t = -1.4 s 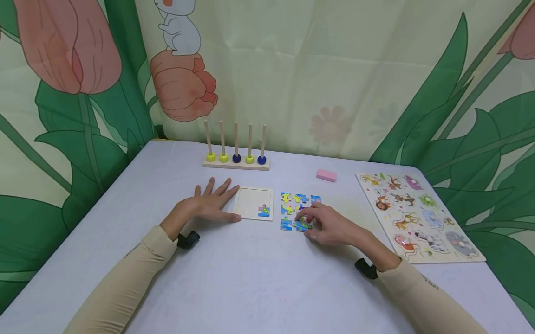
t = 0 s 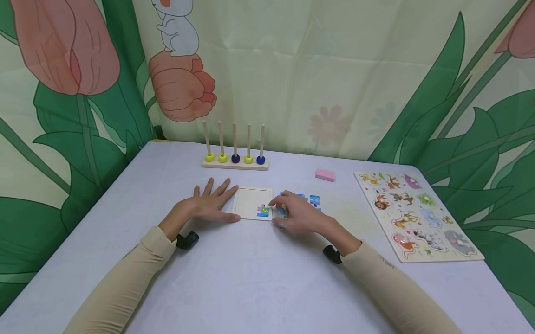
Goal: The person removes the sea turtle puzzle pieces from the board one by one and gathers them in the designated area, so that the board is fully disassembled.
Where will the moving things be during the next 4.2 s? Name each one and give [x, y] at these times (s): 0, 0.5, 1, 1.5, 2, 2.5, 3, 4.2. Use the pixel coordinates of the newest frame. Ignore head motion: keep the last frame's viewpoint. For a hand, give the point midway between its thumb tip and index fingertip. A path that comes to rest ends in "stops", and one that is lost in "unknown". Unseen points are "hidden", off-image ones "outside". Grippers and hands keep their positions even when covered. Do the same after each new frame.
blue, green and pink jigsaw piece: [262, 212] [262, 212] [263, 210] [262, 210] [265, 211] [273, 212] [285, 217] [319, 227]
right hand: [274, 216] [266, 214] [266, 213] [265, 213] [267, 212] [276, 214] [289, 218] [323, 229]

